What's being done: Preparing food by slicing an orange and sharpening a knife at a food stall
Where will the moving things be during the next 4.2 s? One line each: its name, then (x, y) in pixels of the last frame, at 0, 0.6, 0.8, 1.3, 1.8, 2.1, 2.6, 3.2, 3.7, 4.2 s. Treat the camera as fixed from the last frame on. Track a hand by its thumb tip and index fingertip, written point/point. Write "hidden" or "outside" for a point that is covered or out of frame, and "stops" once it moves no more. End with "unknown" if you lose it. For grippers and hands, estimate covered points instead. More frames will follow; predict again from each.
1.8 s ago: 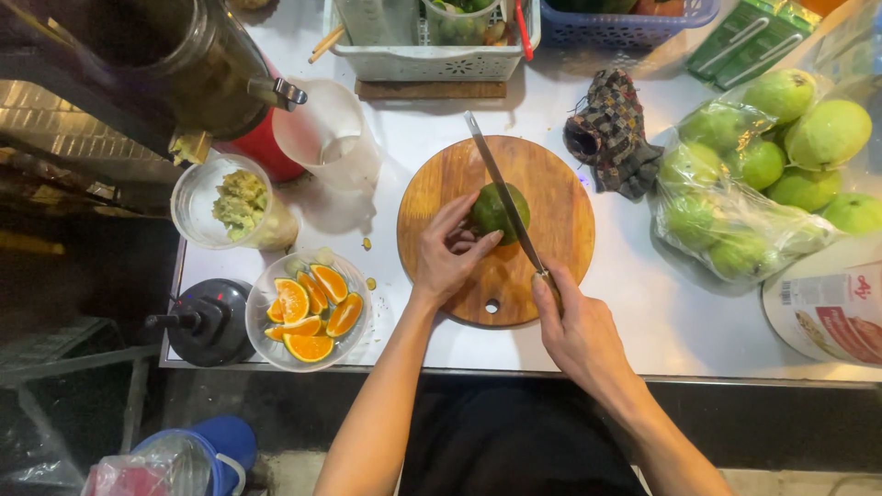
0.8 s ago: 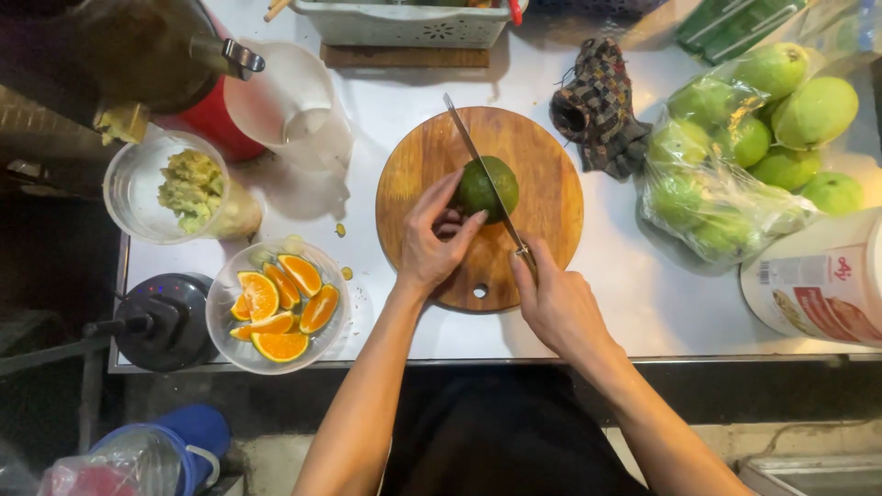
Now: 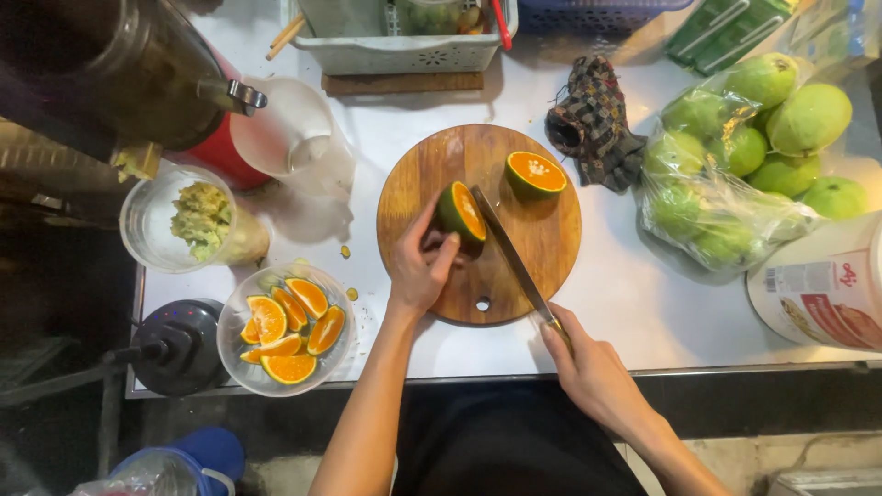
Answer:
kitchen knife with wooden handle: (521, 273) (542, 261) (560, 247) (588, 233) (589, 239) (590, 237) (585, 233) (580, 231) (537, 233) (476, 240)
green-skinned orange, cut half: (462, 214) (443, 226) (450, 220) (484, 192) (537, 190) (530, 192) (530, 196) (529, 191) (452, 215) (456, 219)
left hand: (457, 237)/(441, 192) (467, 256)/(413, 190) (466, 248)/(425, 180) (502, 226)/(486, 154) (532, 229)/(549, 161) (531, 225)/(541, 162) (533, 234)/(542, 162) (537, 233)/(539, 161) (468, 248)/(430, 201) (433, 226)/(418, 209)
right hand: (548, 333)/(543, 310) (565, 324)/(556, 299) (582, 313)/(570, 293) (602, 294)/(592, 277) (604, 292)/(593, 276) (605, 290)/(596, 273) (600, 286)/(589, 271) (596, 284)/(586, 267) (559, 297)/(550, 278) (504, 300)/(497, 273)

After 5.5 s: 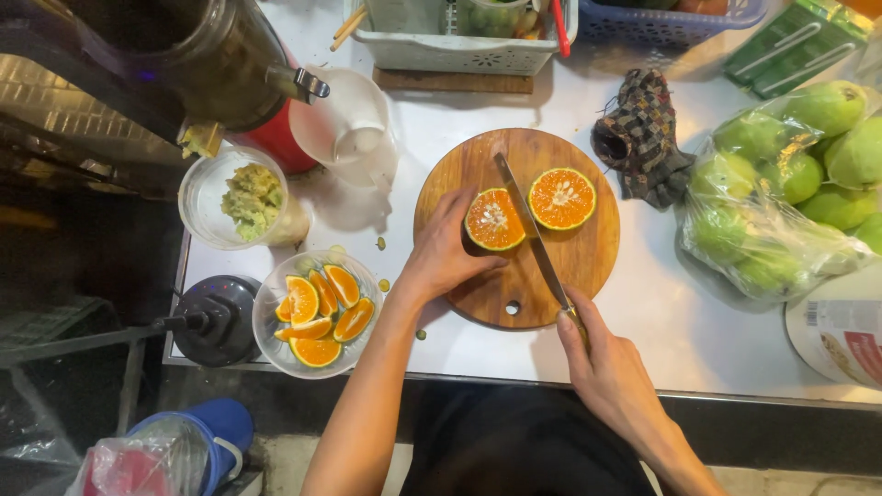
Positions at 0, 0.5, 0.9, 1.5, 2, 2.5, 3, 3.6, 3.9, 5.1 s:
kitchen knife with wooden handle: (540, 254) (522, 249) (523, 246) (520, 247) (514, 234) (519, 256) (561, 251) (520, 251) (524, 262) (518, 244)
green-skinned orange, cut half: (496, 220) (497, 219) (498, 219) (497, 220) (497, 219) (498, 218) (498, 224) (503, 227) (500, 226) (512, 237)
left hand: (506, 266)/(473, 185) (500, 252)/(474, 195) (497, 253)/(473, 193) (497, 252)/(473, 195) (501, 254)/(475, 194) (495, 252)/(468, 198) (471, 208)/(450, 188) (484, 225)/(477, 211) (482, 224)/(474, 211) (514, 272)/(481, 210)
right hand: (562, 322)/(560, 295) (546, 318)/(546, 288) (549, 314)/(549, 285) (544, 317)/(546, 288) (532, 301)/(528, 281) (537, 322)/(540, 295) (583, 321)/(578, 295) (545, 324)/(546, 298) (551, 343)/(553, 315) (536, 310)/(539, 290)

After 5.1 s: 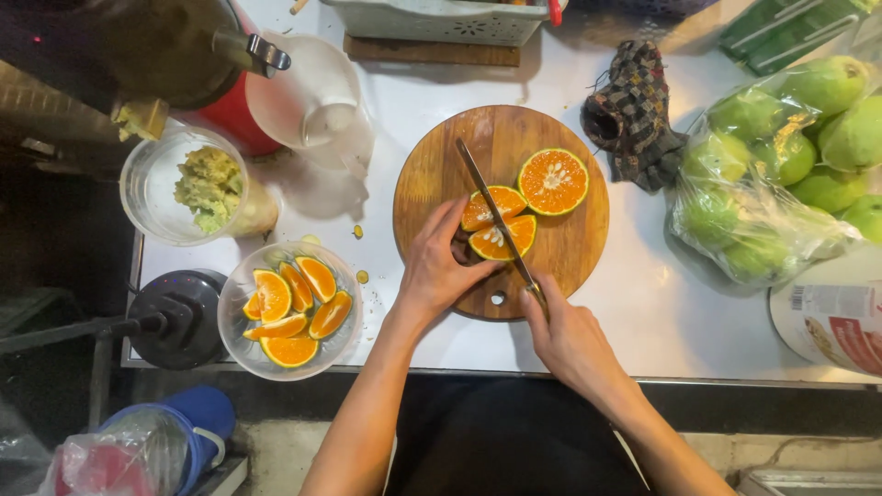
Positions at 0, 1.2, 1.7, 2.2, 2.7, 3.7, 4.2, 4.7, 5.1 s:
kitchen knife with wooden handle: (504, 231) (606, 240) (602, 222) (597, 217) (612, 223) (532, 241) (542, 265) (561, 246) (572, 230)
green-skinned orange, cut half: (498, 223) (507, 220) (444, 245) (323, 288) (310, 296) stops
green-skinned orange piece: (553, 182) (553, 182) (553, 182) (553, 182) (555, 184) (513, 213) (515, 212) (508, 201) (527, 210)
left hand: (501, 261)/(465, 196) (533, 248)/(511, 176) (476, 274)/(434, 201) (361, 299)/(313, 250) (567, 217)/(545, 146) (516, 249)/(490, 189) (515, 245)/(489, 189) (523, 233)/(474, 176) (534, 252)/(492, 184)
right hand: (524, 301)/(526, 279) (619, 308)/(606, 290) (612, 286)/(600, 278) (608, 281)/(598, 265) (620, 292)/(609, 274) (557, 318)/(554, 291) (564, 341)/(565, 308) (579, 322)/(577, 290) (582, 303)/(585, 275)

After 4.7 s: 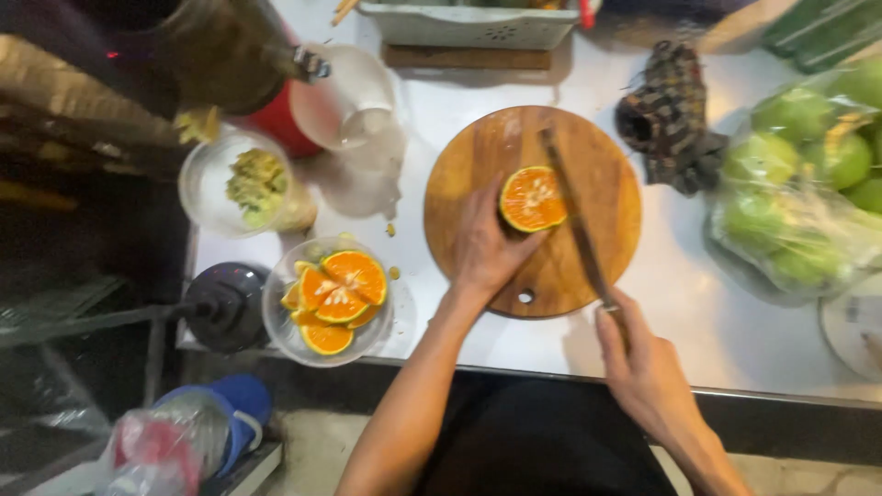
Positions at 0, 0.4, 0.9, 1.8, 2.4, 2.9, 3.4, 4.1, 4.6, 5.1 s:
kitchen knife with wooden handle: (586, 245) (598, 230) (569, 223) (570, 247) (647, 202) (608, 199) (612, 192) stops
green-skinned orange piece: (533, 200) (553, 209) (553, 204) (553, 205) (571, 208) (571, 208) (571, 208) (571, 208) (583, 222) (526, 258)
pair of orange wedges: hidden hidden hidden hidden (534, 200) (315, 299) (314, 315) (318, 323) (296, 325) (296, 325)
left hand: (548, 231)/(500, 174) (558, 251)/(518, 183) (547, 247)/(530, 176) (547, 245)/(530, 178) (544, 235)/(538, 155) (343, 322)/(250, 275) (305, 356)/(262, 289) (342, 331)/(299, 279) (572, 224)/(582, 204) (524, 251)/(513, 239)
right hand: (601, 322)/(601, 290) (605, 302)/(610, 275) (589, 295)/(586, 272) (581, 308)/(583, 285) (646, 276)/(661, 242) (614, 252)/(662, 192) (568, 271)/(609, 212) (589, 255)/(632, 198) (576, 245)/(589, 205) (527, 286)/(519, 235)

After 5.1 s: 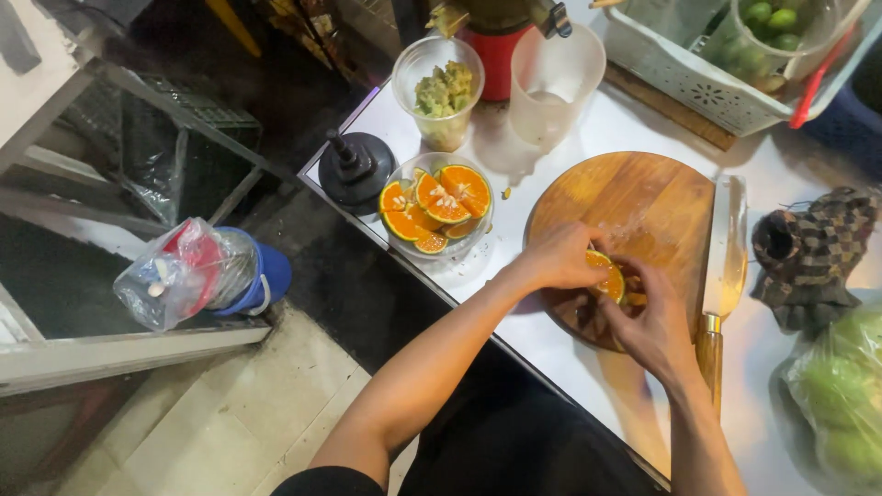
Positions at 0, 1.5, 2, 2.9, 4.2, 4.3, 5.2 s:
green-skinned orange piece: (609, 280) (574, 282) (626, 244) (689, 237) (670, 256) (667, 258) (667, 266)
green-skinned orange wedge: (595, 262) (434, 234) (444, 236) stops
left hand: (611, 274)/(605, 261) (443, 249)/(421, 217) (630, 287)/(602, 227) (659, 236)/(659, 203) (640, 259)/(638, 239) stops
right hand: (598, 300)/(617, 256) (574, 288)/(583, 260) (643, 251)/(648, 220) (707, 266)/(716, 241) (698, 277)/(698, 256) (697, 281)/(700, 256) (691, 284)/(693, 258)

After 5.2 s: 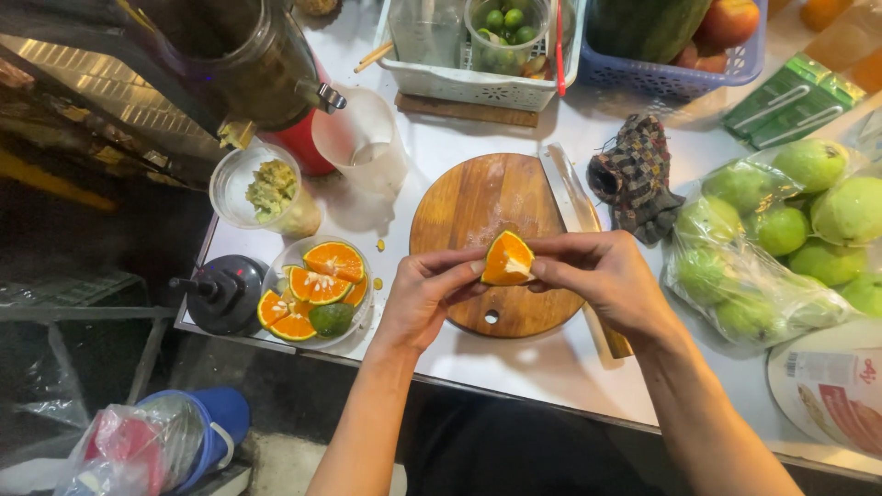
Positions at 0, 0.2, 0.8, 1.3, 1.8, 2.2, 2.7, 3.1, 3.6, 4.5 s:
green-skinned orange piece: (509, 259) (509, 258) (514, 252) (514, 257) (523, 242) (524, 238) (519, 237) (524, 234) (528, 235) (529, 209)
left hand: (485, 266)/(483, 249) (484, 263)/(486, 245) (504, 263)/(504, 227) (521, 266)/(518, 232) (529, 253)/(518, 217) (533, 245)/(520, 212) (526, 242)/(522, 212) (502, 232)/(512, 210) (500, 225)/(500, 212) (504, 211)/(504, 192)
right hand: (527, 269)/(522, 244) (532, 264)/(524, 240) (529, 261)/(529, 235) (531, 263)/(529, 241) (537, 249)/(541, 224) (537, 244)/(543, 221) (538, 247)/(534, 224) (541, 242)/(542, 218) (547, 245)/(553, 222) (552, 223)/(545, 211)

